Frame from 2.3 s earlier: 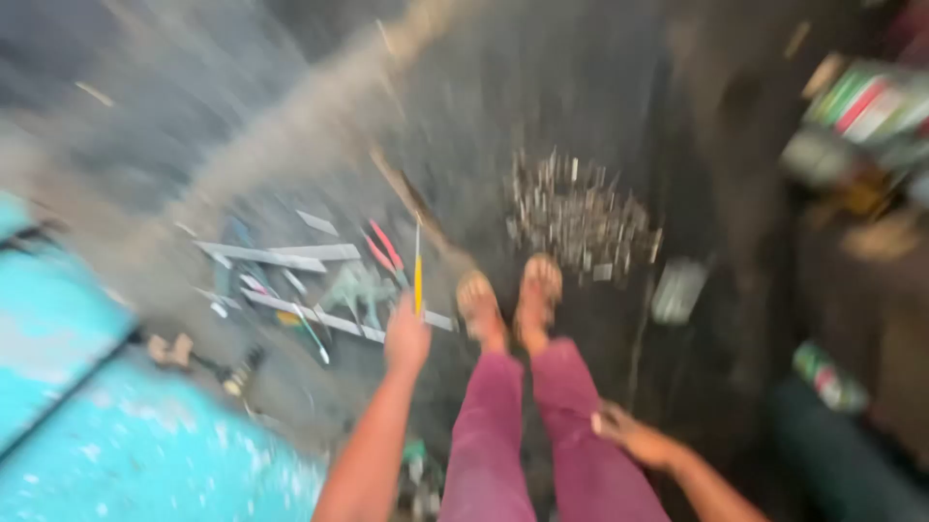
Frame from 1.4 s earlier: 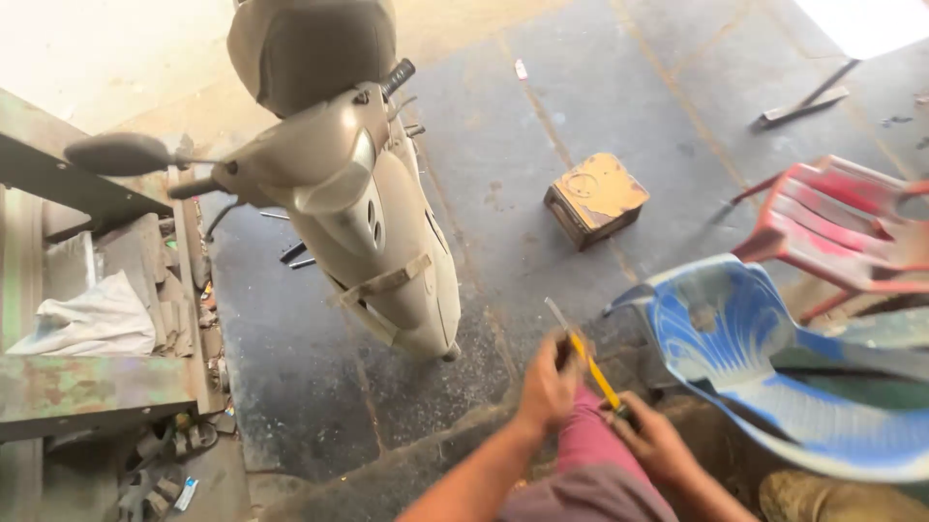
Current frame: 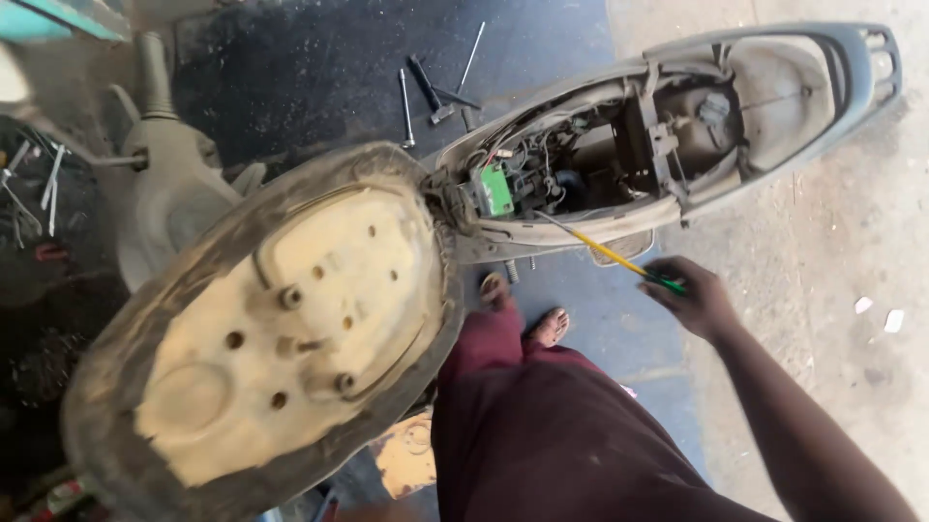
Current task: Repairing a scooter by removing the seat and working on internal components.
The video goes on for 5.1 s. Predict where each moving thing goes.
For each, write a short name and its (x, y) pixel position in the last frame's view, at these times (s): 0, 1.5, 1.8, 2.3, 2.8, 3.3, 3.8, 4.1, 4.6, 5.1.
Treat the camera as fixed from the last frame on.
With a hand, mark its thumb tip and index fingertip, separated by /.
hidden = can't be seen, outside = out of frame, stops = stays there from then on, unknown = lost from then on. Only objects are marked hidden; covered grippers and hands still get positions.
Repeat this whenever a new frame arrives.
yellow screwdriver with green handle: (614, 257) (559, 171) (551, 165) (553, 167) (612, 192) (698, 261) (708, 226) (604, 242) (641, 264) (554, 482)
dirty dark rag: (454, 203) (454, 203) (454, 203) (454, 203) (441, 200) (641, 252) (589, 255) (708, 258) (778, 91) (713, 246)
right hand: (643, 289)/(651, 271) (589, 173)/(575, 161) (587, 172)/(564, 157) (575, 161)/(567, 162) (644, 197)/(634, 190) (735, 256)/(707, 247) (744, 230)/(722, 219) (746, 236)/(712, 204) (755, 153)/(740, 154) (720, 188)/(718, 180)

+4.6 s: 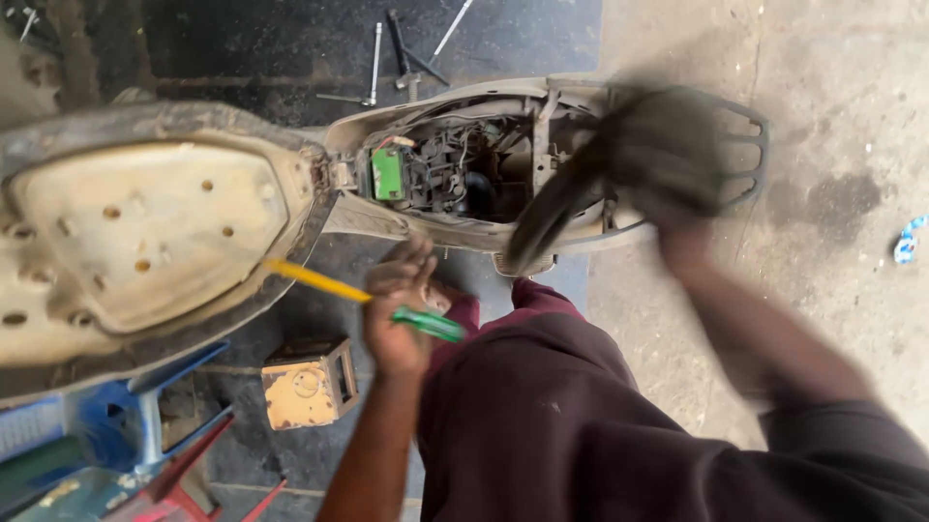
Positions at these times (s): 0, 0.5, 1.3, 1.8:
yellow screwdriver with green handle: (341, 289) (303, 454) outside (316, 383)
dirty dark rag: (646, 152) (575, 286) (502, 334) (349, 378)
left hand: (397, 290)/(411, 275) (352, 451)/(361, 434) (333, 521)/(334, 499) (329, 377)/(351, 360)
right hand: (611, 207)/(603, 203) (593, 230)/(598, 222) (509, 335)/(515, 319) (393, 429)/(370, 413)

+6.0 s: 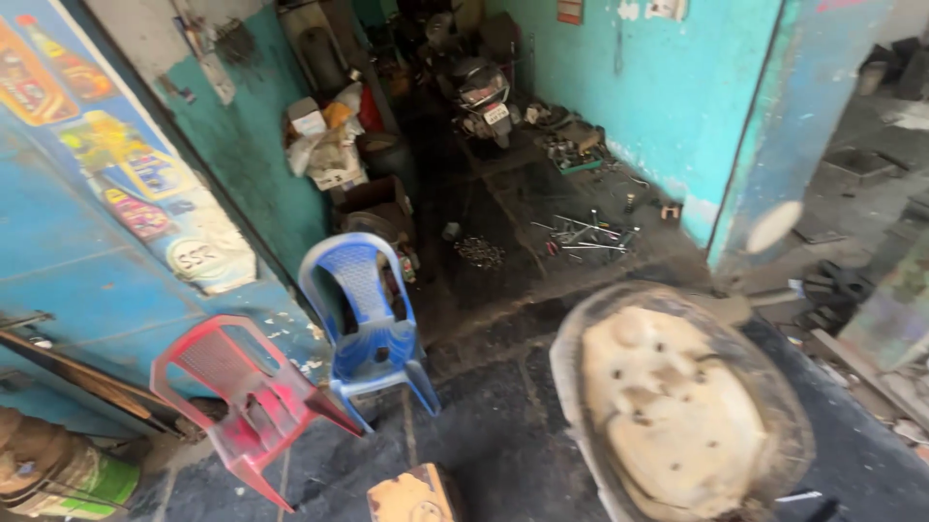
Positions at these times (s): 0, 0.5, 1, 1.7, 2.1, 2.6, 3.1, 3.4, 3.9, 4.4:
yellow screwdriver with green handle: hidden hidden hidden outside (525, 449) (542, 323) (655, 279) (639, 282) (561, 317) (614, 330)
scooter seat with beige underside: (679, 406) (679, 406) (679, 406) (679, 406) (679, 406) (682, 374) (749, 344) (726, 328) (670, 348) (710, 370)

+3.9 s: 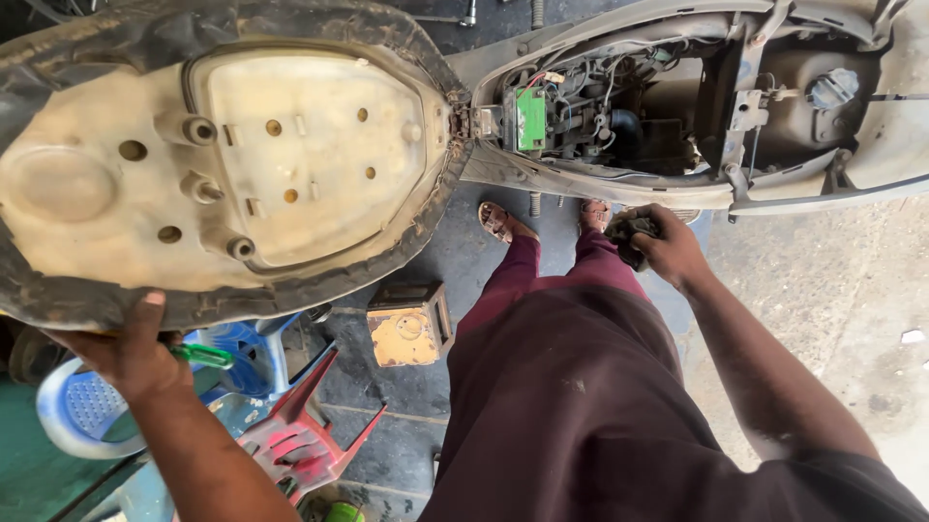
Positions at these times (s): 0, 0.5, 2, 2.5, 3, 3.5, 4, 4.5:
yellow screwdriver with green handle: (131, 341) (128, 353) (533, 235) (581, 232) (576, 145) (482, 116) (466, 124) (446, 136)
dirty dark rag: (631, 236) (637, 243) (551, 246) (564, 249) (462, 231) (452, 229) (442, 227) (456, 222)
scooter seat with beige underside: (211, 167) (234, 184) (217, 161) (217, 161) (268, 250) (289, 260) (261, 267) (237, 258)
left hand: (165, 302)/(36, 287) (232, 311)/(68, 325) (522, 201)/(545, 204) (535, 200)/(550, 198) (436, 211)/(420, 208) (441, 211)/(440, 214) (427, 216)/(413, 211) (440, 215)/(443, 223)
right hand: (638, 239)/(632, 219) (640, 246)/(636, 227) (624, 248)/(585, 246) (613, 278)/(609, 246) (618, 127)/(635, 117) (511, 91)/(504, 86) (487, 102)/(484, 97) (463, 107)/(473, 126)

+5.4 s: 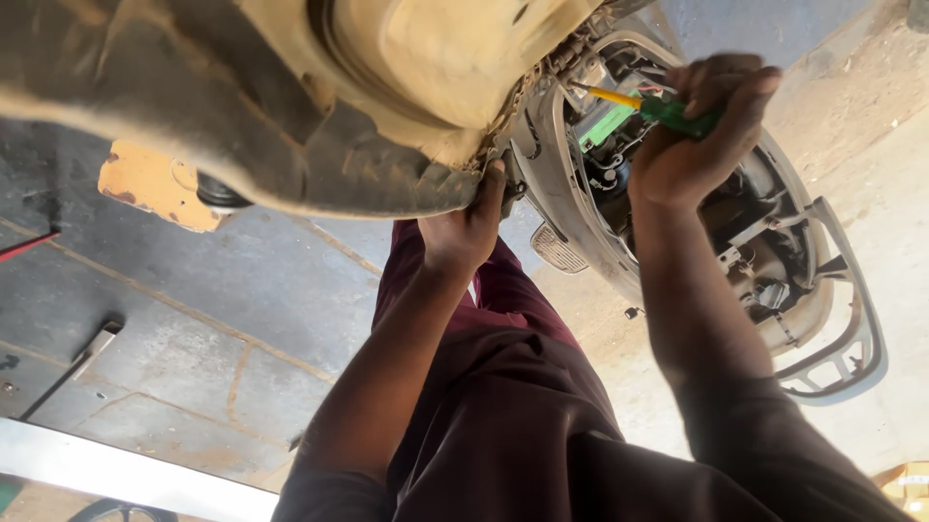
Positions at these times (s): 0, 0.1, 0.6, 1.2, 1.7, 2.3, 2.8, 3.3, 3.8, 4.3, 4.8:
yellow screwdriver with green handle: (633, 101) (633, 97) (645, 103) (693, 89) (689, 80) (663, 70) (645, 66) (666, 64) (654, 73) (642, 82) (664, 79)
dirty dark rag: (511, 191) (509, 189) (517, 195) (515, 192) (513, 189) (513, 185) (517, 188) (446, 226) (502, 249) (554, 271) (555, 271)
scooter seat with beige underside: (319, 73) (318, 88) (374, 137) (389, 145) (351, 116) (362, 52) (392, 54) hidden hidden hidden hidden
left hand: (496, 164)/(487, 146) (496, 164)/(487, 147) (500, 164)/(484, 142) (497, 166)/(487, 149) (494, 167)/(485, 147) (494, 168)/(487, 162) (496, 171)/(486, 163) (443, 182)/(412, 147) (532, 256)/(520, 234) (531, 236)/(524, 225) (533, 232)/(522, 214)
right hand: (768, 75)/(701, 105) (782, 80)/(705, 111) (760, 80)/(721, 99) (837, 66)/(774, 111) (837, 58)/(770, 101) (764, 64)/(720, 97) (729, 52)/(704, 85) (765, 39)/(724, 62) (696, 59)/(710, 20) (700, 62)/(670, 67) outside/(696, 60)

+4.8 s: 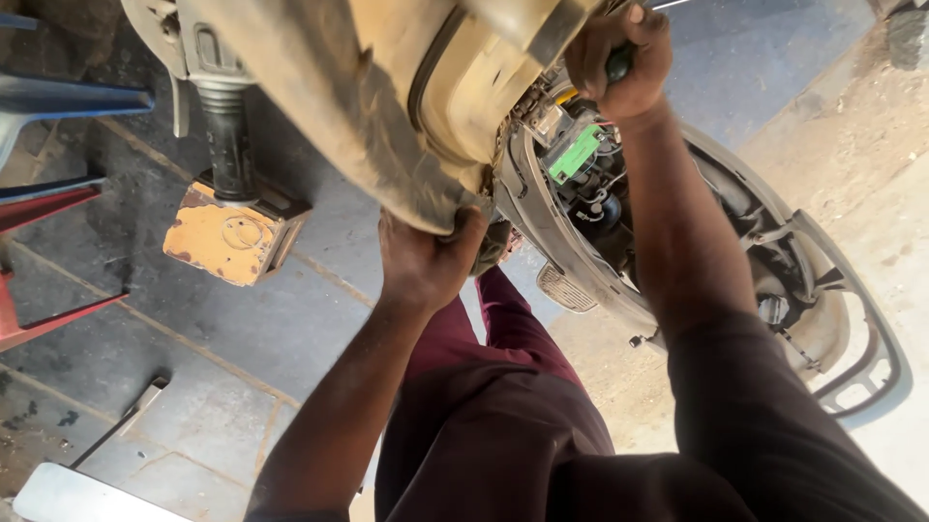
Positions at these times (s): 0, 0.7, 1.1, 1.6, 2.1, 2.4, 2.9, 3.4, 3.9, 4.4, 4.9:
yellow screwdriver with green handle: (575, 91) (584, 98) (586, 103) (589, 89) (605, 96) (597, 97) (591, 93) (571, 108) (603, 86) (574, 96) (638, 162)
dirty dark rag: (492, 244) (482, 242) (485, 242) (477, 212) (428, 297) (413, 296) (495, 222) (485, 199) (474, 184) (478, 185) (456, 182)
scooter seat with beige underside: (406, 80) (410, 74) (434, 63) (450, 60) (258, 205) (225, 185) (460, 58) (463, 44) (456, 54) (450, 59) (443, 56)
left hand: (470, 211)/(458, 195) (459, 201)/(417, 153) (472, 171)/(367, 104) (455, 154)/(402, 113) (398, 287)/(392, 269) (381, 277)/(376, 257) (458, 179)/(406, 130) (446, 132)/(362, 62) (439, 103)/(343, 35) (440, 100)/(357, 34) (422, 95)/(341, 26)
right hand: (642, 14)/(600, 75) (653, 51)/(617, 89) (680, 67)/(627, 88) (650, 26)/(621, 52) (679, 50)/(657, 83) (660, 47)/(639, 75) (643, 39)/(619, 77) (619, 63)/(590, 76) (688, 25)/(652, 66) outside/(632, 27) (529, 153)/(568, 94)

